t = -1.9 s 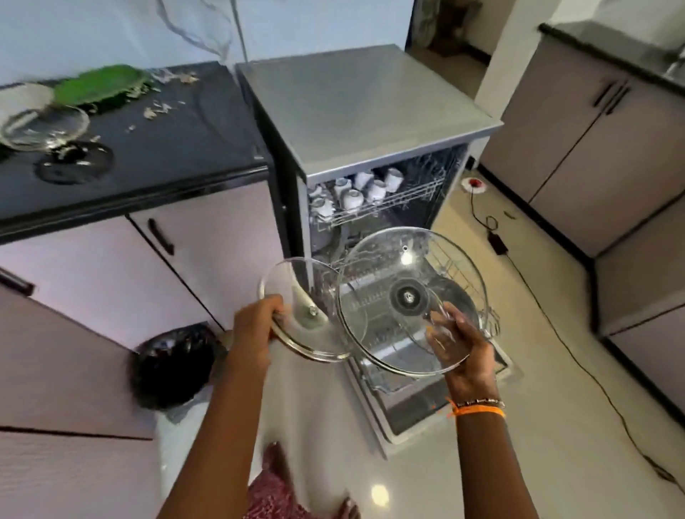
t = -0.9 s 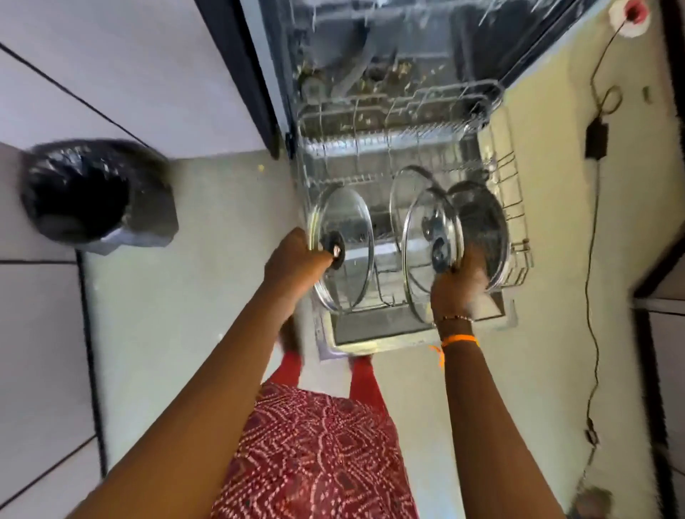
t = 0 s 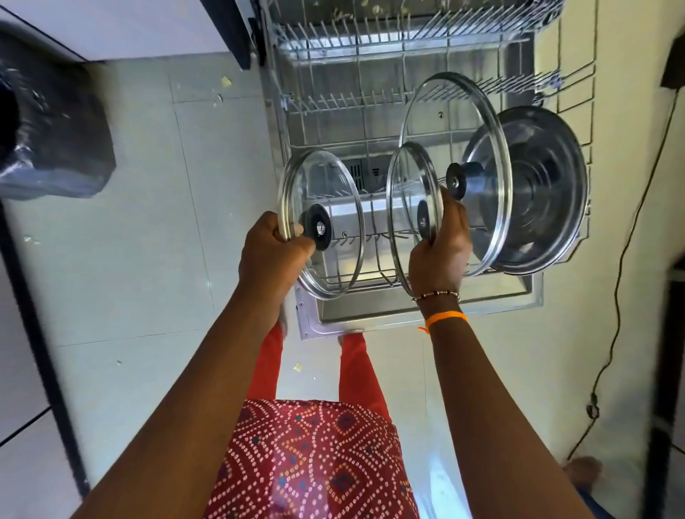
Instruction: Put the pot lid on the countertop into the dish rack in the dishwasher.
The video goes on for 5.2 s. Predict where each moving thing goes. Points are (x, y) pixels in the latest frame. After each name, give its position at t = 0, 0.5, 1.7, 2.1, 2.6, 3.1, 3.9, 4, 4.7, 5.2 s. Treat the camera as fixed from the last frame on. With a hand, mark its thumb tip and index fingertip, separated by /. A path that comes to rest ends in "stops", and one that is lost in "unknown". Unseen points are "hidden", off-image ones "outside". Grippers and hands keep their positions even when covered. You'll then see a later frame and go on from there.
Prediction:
large glass pot lid: (414, 218) (408, 220) (449, 222) (442, 202) (450, 209) (433, 199) (421, 202) stops
medium glass pot lid: (321, 225) (317, 245) (329, 243) (336, 233) (334, 236) (332, 234) (336, 261) (344, 259) (396, 212) (379, 212)
left hand: (306, 240)/(301, 229) (301, 258)/(294, 247) (310, 259)/(304, 245) (318, 249)/(313, 235) (314, 247)/(312, 236) (310, 242)/(307, 235) (276, 291)/(302, 283) (284, 285)/(307, 276) (292, 236)/(310, 232) (300, 239)/(316, 239)
right hand: (438, 240)/(446, 189) (431, 253)/(434, 198) (484, 228)/(490, 188) (472, 224)/(475, 165) (486, 230)/(492, 176) (462, 220)/(470, 167) (367, 275)/(379, 247) (371, 283)/(376, 253) (411, 211)/(422, 192) (399, 222)/(400, 199)

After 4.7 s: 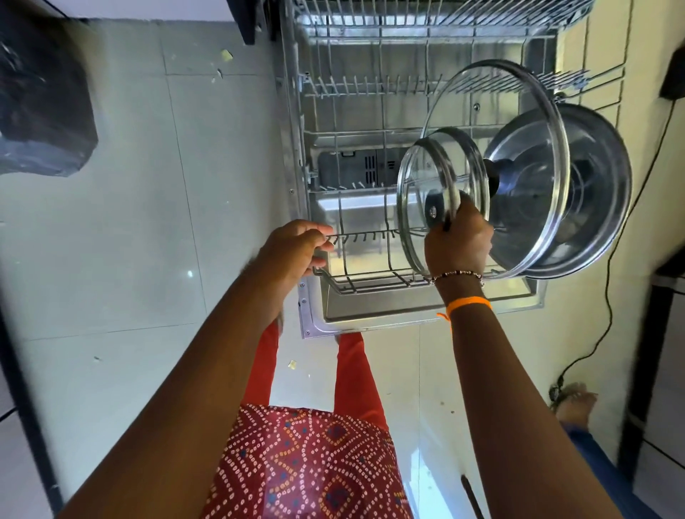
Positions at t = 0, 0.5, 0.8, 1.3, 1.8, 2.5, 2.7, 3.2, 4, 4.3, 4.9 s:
medium glass pot lid: (428, 209) (410, 208) (401, 192) (400, 190) stops
left hand: (318, 230)/(335, 227) (327, 234)/(342, 235) (338, 234)/(351, 236) (337, 227)/(349, 227) (346, 217)/(358, 221) (347, 171)/(360, 170) (258, 145)/(290, 135) unknown
right hand: (445, 209)/(455, 189) (430, 220)/(430, 195) (422, 200)/(420, 187) (418, 209)/(417, 180) (389, 225)/(417, 178) (399, 211)/(396, 180) (358, 201)/(343, 169) unknown

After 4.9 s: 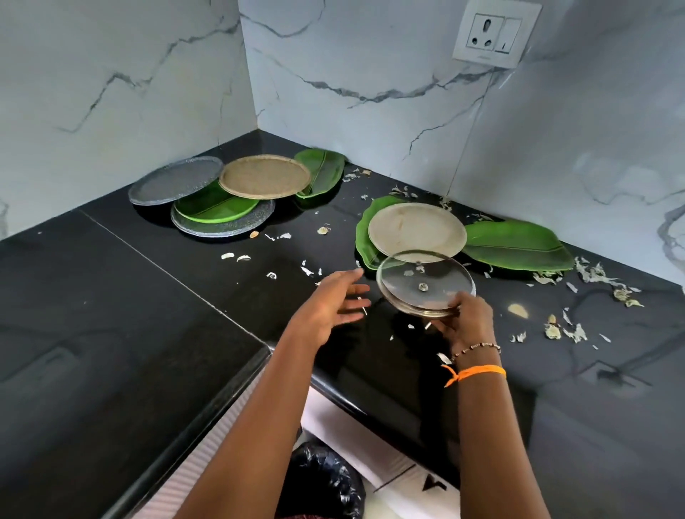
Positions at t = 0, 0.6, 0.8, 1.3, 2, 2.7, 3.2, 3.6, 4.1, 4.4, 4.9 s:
small glass pot lid: (425, 284) (357, 245) (359, 256) (344, 286) outside outside outside outside outside outside outside
cream round plate: (417, 230) (418, 232) (417, 231) (465, 253) outside outside outside outside outside outside outside
left hand: (362, 272)/(366, 276) (331, 246)/(336, 238) (332, 258)/(336, 250) (309, 301)/(322, 277) outside outside outside outside outside outside outside
right hand: (447, 301)/(447, 292) (434, 255)/(427, 264) (429, 255)/(426, 260) (480, 292)/(474, 284) outside unknown

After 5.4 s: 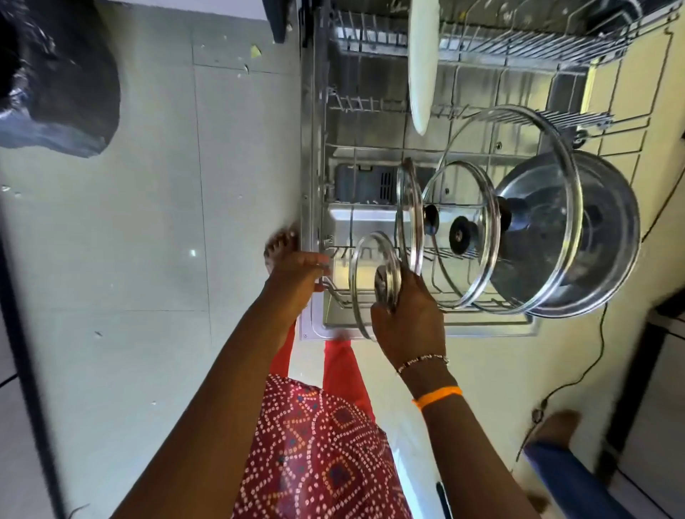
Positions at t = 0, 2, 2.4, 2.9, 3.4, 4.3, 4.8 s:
small glass pot lid: (376, 285) (378, 208) (379, 206) (378, 223) (373, 229) (380, 211) (375, 204)
left hand: (318, 271)/(329, 262) (321, 238)/(335, 230) (313, 233)/(329, 233) (318, 242)/(336, 239) (317, 241)/(332, 238) (320, 239)/(336, 236) (320, 236)/(335, 230)
right hand: (377, 299)/(389, 262) (390, 229)/(408, 196) (390, 225)/(403, 202) (388, 234)/(399, 214) (382, 243)/(390, 218) (392, 232)/(404, 211) (380, 230)/(398, 192)

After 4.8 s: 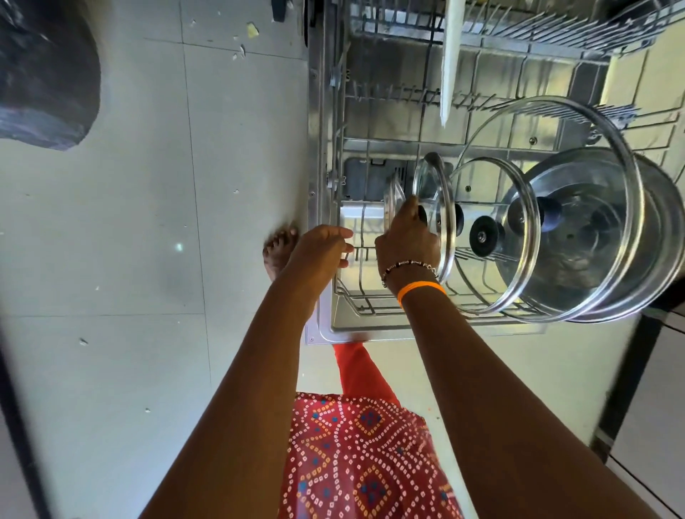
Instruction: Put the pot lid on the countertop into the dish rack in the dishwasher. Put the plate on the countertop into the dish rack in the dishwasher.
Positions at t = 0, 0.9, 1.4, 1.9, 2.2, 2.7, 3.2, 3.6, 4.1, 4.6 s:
small glass pot lid: (395, 203) outside (682, 277) (615, 249) (595, 253) (588, 253) (657, 277) hidden hidden hidden
left hand: (339, 240)/(354, 233) outside (659, 281)/outside (630, 284)/(643, 280) (623, 284)/(632, 279) (615, 294)/(625, 291) (639, 297)/(660, 292) (588, 397)/(643, 376) unknown
right hand: (400, 232)/(419, 191) outside outside (632, 256)/(638, 237) (617, 252)/(613, 231) (616, 235)/(610, 225) outside/(679, 282) (615, 380)/(588, 369) unknown

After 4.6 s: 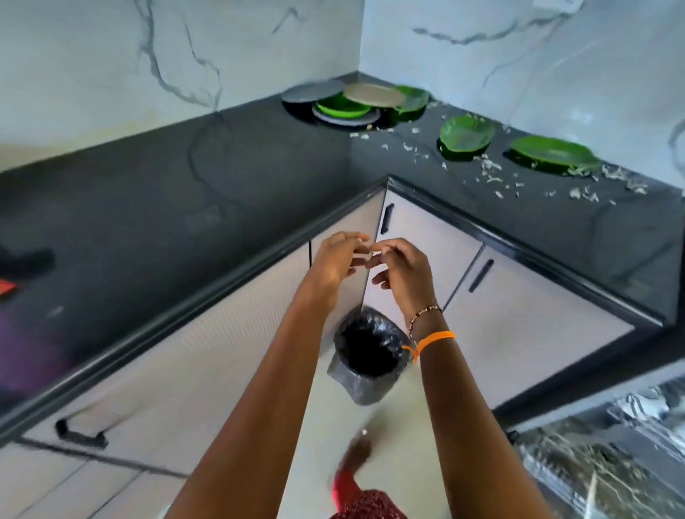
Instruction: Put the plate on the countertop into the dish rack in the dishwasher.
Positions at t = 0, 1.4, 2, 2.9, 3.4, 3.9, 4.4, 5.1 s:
grey speckled plate: (346, 119) (337, 100) (346, 97) (425, 61) (662, 253) outside outside outside
round green plate: (341, 107) (331, 75) (358, 85) (451, 96) (644, 354) outside outside outside
left hand: (357, 241)/(373, 236) (321, 111)/(325, 115) (345, 121)/(346, 121) (412, 74)/(414, 76) (601, 256)/(597, 258) outside outside outside
right hand: (388, 251)/(372, 249) (353, 110)/(351, 119) (390, 128)/(388, 131) (458, 171)/(450, 170) (601, 405)/(590, 382) outside outside outside

